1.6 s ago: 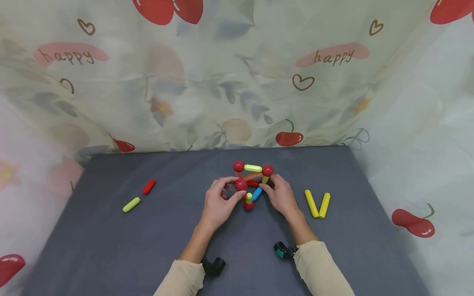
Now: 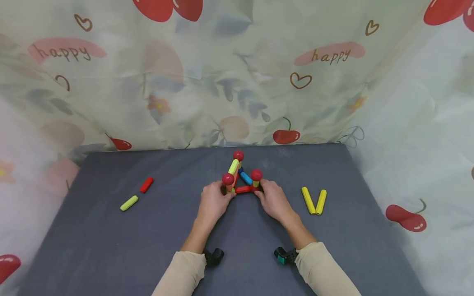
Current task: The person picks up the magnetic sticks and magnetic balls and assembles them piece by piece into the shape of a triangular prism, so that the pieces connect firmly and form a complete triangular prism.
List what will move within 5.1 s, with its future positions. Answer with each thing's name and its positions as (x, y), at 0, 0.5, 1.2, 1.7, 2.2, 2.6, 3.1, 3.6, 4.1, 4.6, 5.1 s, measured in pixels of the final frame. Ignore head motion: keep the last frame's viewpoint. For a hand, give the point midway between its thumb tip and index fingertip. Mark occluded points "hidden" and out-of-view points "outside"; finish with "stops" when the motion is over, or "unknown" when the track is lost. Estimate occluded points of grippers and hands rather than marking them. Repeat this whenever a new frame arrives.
long yellow magnetic stick: (308, 200) (308, 200) (276, 164) (244, 163) (240, 176) (242, 182) stops
short lime green magnetic stick: (129, 203) (129, 203) (129, 203) (129, 203) (129, 203) (129, 203) (129, 203) (129, 203) (129, 201) (180, 174) (244, 174)
left hand: (232, 190) (232, 190) (233, 190) (232, 190) (232, 190) (233, 189) (234, 190) (175, 181) (129, 201) (182, 177) (242, 175)
right hand: (255, 189) (287, 187) (272, 165) (242, 162) (241, 177) (239, 180) (251, 186) stops

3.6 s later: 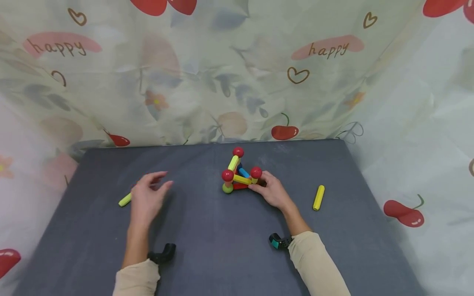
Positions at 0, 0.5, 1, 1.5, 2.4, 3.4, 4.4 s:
red magnetic ball: (256, 173) (256, 173) (256, 173) (256, 173) (250, 179) (221, 172) (221, 172)
long yellow magnetic stick: (241, 179) (241, 179) (241, 179) (241, 179) (237, 180) (227, 171) (227, 171)
long yellow magnetic stick: (318, 197) (318, 197) (318, 197) (318, 197) (318, 197) (318, 199) (252, 155)
short lime green magnetic stick: (126, 199) (127, 197) (176, 170) (241, 170) (236, 172) (226, 160) (226, 160)
left hand: (173, 177) (127, 197) (179, 173) (240, 171) (232, 181) (225, 183) (225, 182)
right hand: (250, 183) (249, 182) (250, 182) (249, 181) (243, 189) (317, 195) (251, 157)

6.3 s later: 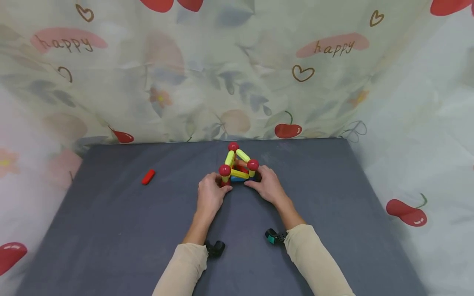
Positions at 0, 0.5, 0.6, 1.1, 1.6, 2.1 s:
short red magnetic stick: (148, 177) (148, 177) (148, 177) (148, 177) (149, 172) (220, 152)
left hand: (228, 181) (229, 180) (229, 180) (163, 168) (155, 168) (223, 152)

